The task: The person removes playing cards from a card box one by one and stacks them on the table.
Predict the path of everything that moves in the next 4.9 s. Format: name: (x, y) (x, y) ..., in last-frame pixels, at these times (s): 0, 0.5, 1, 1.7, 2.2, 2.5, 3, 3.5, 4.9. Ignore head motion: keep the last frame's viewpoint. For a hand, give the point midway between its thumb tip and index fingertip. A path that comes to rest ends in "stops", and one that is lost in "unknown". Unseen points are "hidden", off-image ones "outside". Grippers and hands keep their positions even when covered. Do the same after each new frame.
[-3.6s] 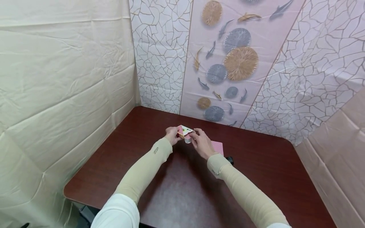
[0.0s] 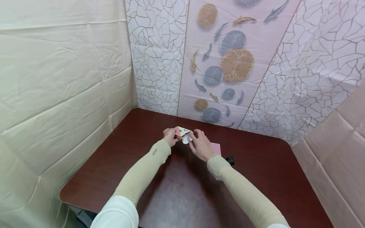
pink-backed playing card: hidden hidden (185, 138) (188, 142) (214, 143) (213, 145) (213, 148) stops
right hand: (192, 137) (191, 140) (191, 139) (197, 145) (216, 146) (216, 148) (216, 149) (215, 150) (191, 137)

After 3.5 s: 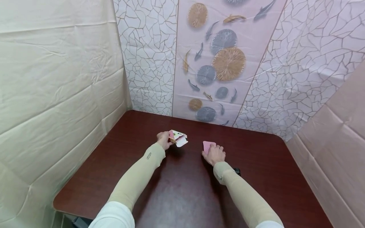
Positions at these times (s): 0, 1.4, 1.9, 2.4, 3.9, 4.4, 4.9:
pink-backed playing card: hidden hidden hidden (179, 140) (209, 143) (208, 146) (208, 146)
right hand: (210, 149) (185, 137) (184, 139) (184, 141) (212, 146) stops

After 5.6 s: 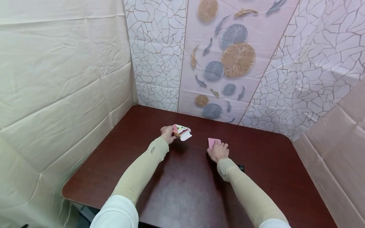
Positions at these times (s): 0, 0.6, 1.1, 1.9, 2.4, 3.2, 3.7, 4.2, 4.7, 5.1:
pink-backed playing card: hidden hidden hidden (185, 137) (186, 137) (208, 135) (215, 138) (214, 142) stops
right hand: (215, 145) (199, 133) (190, 136) (190, 138) (196, 141) (213, 138) (218, 141) (218, 143) stops

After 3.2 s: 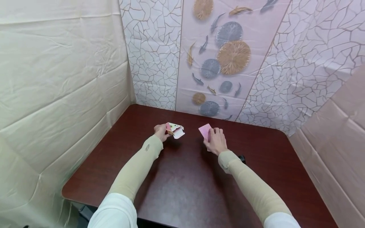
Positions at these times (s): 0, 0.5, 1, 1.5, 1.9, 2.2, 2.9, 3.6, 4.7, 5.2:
pink-backed playing card: (205, 131) (212, 134) (211, 138) (212, 138) (210, 138) (213, 139) (213, 139) (213, 139) (213, 139) hidden
pink-backed playing card: hidden hidden hidden hidden hidden hidden hidden (184, 132) (191, 134) (207, 133)
left hand: (170, 125) (170, 125) (170, 125) (171, 124) (172, 124) (173, 124) (178, 124) stops
right hand: (211, 136) (216, 138) (216, 140) (215, 141) (215, 142) (210, 136) (188, 131) (189, 134) (197, 138) (211, 137)

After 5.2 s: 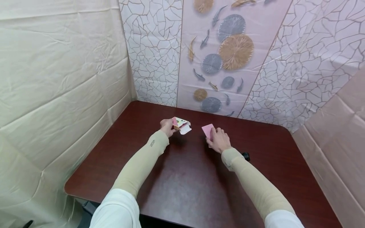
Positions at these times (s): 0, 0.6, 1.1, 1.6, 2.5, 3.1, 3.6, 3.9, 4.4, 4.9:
pink-backed playing card: (208, 130) (214, 134) (212, 136) (214, 136) (214, 136) (214, 136) (214, 136) (214, 136) hidden hidden
pink-backed playing card: hidden hidden hidden hidden hidden (183, 128) (184, 129) (185, 128) (194, 127) (210, 128)
right hand: (212, 135) (217, 136) (216, 138) (214, 133) (190, 129) (190, 130) (189, 132) (192, 132) (202, 131) (214, 132)

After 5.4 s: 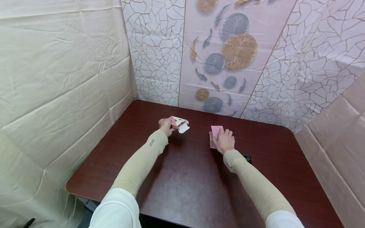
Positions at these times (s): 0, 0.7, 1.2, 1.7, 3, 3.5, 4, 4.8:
pink-backed playing card: hidden hidden hidden hidden (188, 130) (187, 131) (189, 131) (212, 129)
right hand: (220, 136) (219, 138) (217, 138) (211, 128) (194, 129) (191, 132) (197, 135) (218, 133)

